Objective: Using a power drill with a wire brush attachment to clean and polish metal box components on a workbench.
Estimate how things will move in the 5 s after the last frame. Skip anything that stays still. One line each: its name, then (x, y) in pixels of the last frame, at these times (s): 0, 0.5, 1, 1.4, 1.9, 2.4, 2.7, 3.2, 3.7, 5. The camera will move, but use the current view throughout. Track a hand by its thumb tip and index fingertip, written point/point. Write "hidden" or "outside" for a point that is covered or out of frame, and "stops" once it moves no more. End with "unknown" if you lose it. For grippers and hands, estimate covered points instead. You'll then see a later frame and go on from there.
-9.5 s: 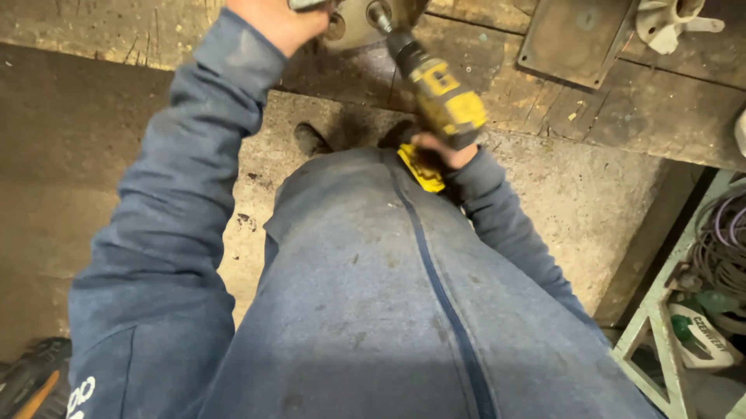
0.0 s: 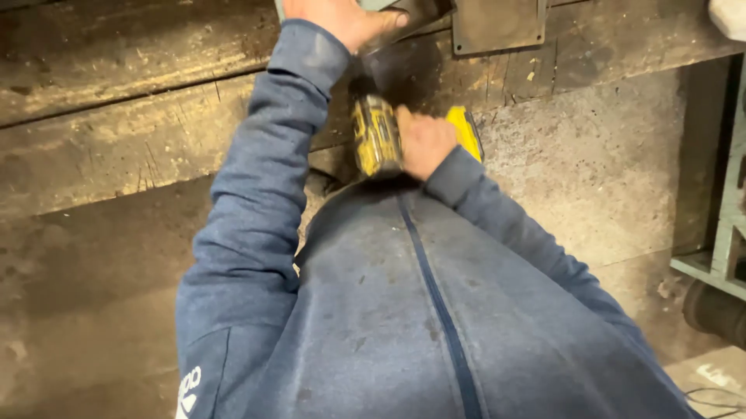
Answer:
yellow and black cordless drill: (377, 134) (378, 146) (513, 207) (524, 196) (526, 187) (523, 193) (540, 161) outside outside outside
open grey metal box: hidden outside (357, 27) (338, 50) (343, 43) (340, 97) (351, 92) (365, 131) (383, 154) (407, 117)
right hand: (398, 135)/(401, 121) (403, 150)/(406, 131) (506, 216)/(508, 196) (522, 206)/(526, 187) (521, 203)/(528, 188) (521, 201)/(524, 184) (538, 170)/(543, 148) outside (458, 192)/(456, 126) (523, 122)/(548, 56)

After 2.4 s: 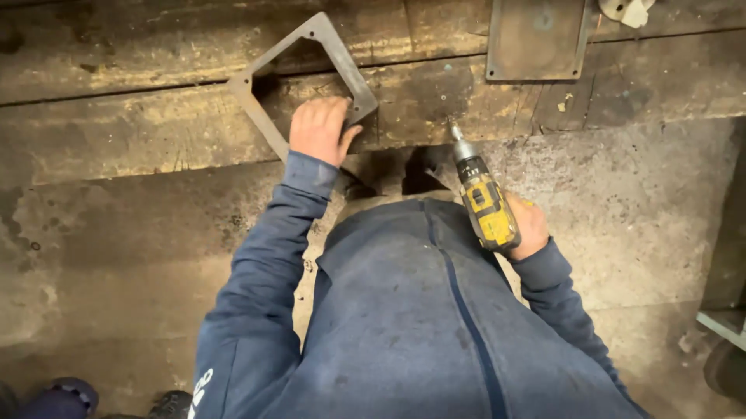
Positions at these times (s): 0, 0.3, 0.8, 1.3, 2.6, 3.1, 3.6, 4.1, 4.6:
yellow and black cordless drill: (487, 209) (499, 176) outside outside stops
open grey metal box: (303, 93) (316, 91) (322, 127) (339, 151) (355, 115) (280, 177) (268, 351) (336, 360) (334, 380)
dark dirty rag: hidden hidden outside outside hidden outside outside (438, 29) (189, 286)
left hand: (356, 137)/(345, 110) (351, 152)/(343, 116) (343, 203)/(297, 176) (355, 217)/(302, 201) (334, 152)/(343, 71) (263, 224)/(237, 193) (278, 361)/(245, 379) (349, 379)/(336, 386) (342, 393)/(324, 400)
right hand: (483, 217)/(489, 200) (496, 186)/(503, 164) outside (414, 198)/(414, 132) (458, 129)/(476, 65) outside unknown

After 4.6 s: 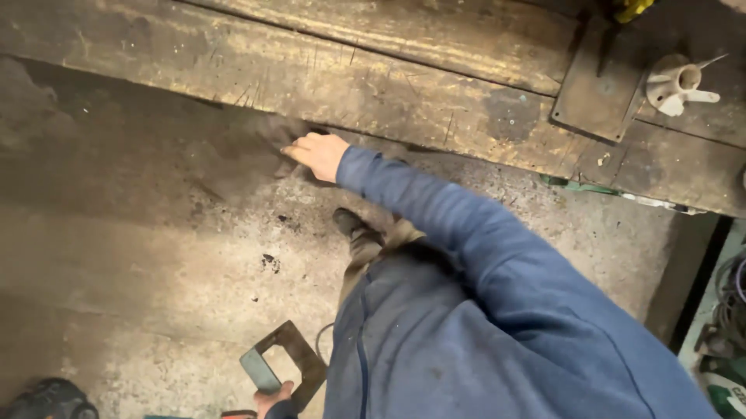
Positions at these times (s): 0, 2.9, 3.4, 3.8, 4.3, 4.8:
open grey metal box: (283, 367) hidden hidden hidden (183, 212) (302, 63)
dark dirty rag: (251, 157) (35, 211) (198, 204) hidden hidden hidden
right hand: (313, 167)/(280, 152) (122, 191)/(121, 180) (221, 161)/(217, 148) unknown

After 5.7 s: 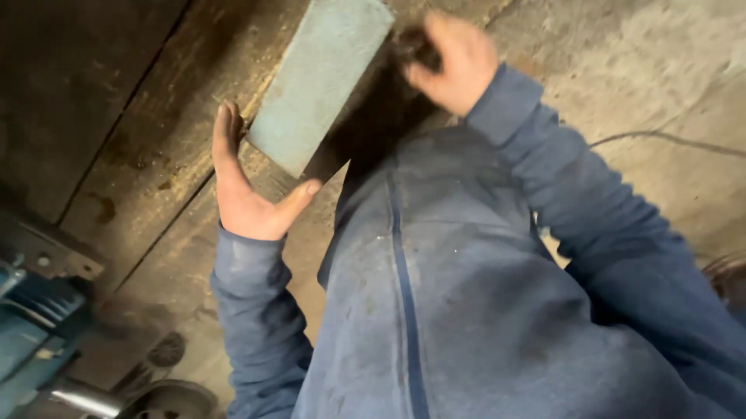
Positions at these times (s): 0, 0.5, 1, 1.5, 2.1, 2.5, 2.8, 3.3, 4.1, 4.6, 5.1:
open grey metal box: (326, 93) (346, 86) (272, 130) (272, 121) (265, 106) (254, 124) (255, 136) (266, 141) (283, 116) stops
left hand: (323, 178)/(231, 100) (332, 126)/(279, 45) (296, 173)/(235, 136) (288, 176)/(230, 147) (285, 179)/(227, 153) (286, 186)/(243, 154) (289, 189)/(257, 161) (290, 184)/(265, 157) (299, 159)/(220, 123) (300, 166)/(225, 126) (302, 162)/(227, 128)

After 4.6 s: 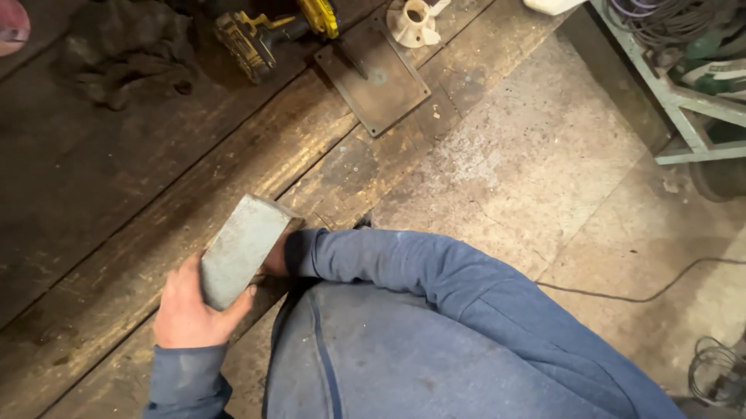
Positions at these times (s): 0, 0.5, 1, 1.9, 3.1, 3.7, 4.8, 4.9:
open grey metal box: (247, 253) (250, 251) (251, 255) (239, 241) (246, 231) (236, 229) (290, 252) (281, 241)
left hand: (250, 290)/(199, 253) (253, 288)/(200, 254) (250, 289)/(200, 251) (246, 275)/(198, 242) (235, 278)/(186, 245) (187, 248)/(145, 231) (298, 309)/(285, 301) (292, 302)/(277, 298)
right hand: (242, 263)/(224, 247) (246, 270)/(224, 252) (255, 272)/(233, 257) (322, 256)/(315, 245) (283, 272)/(275, 252) (283, 209)/(303, 199) (360, 255)/(336, 235) (352, 250)/(331, 228)

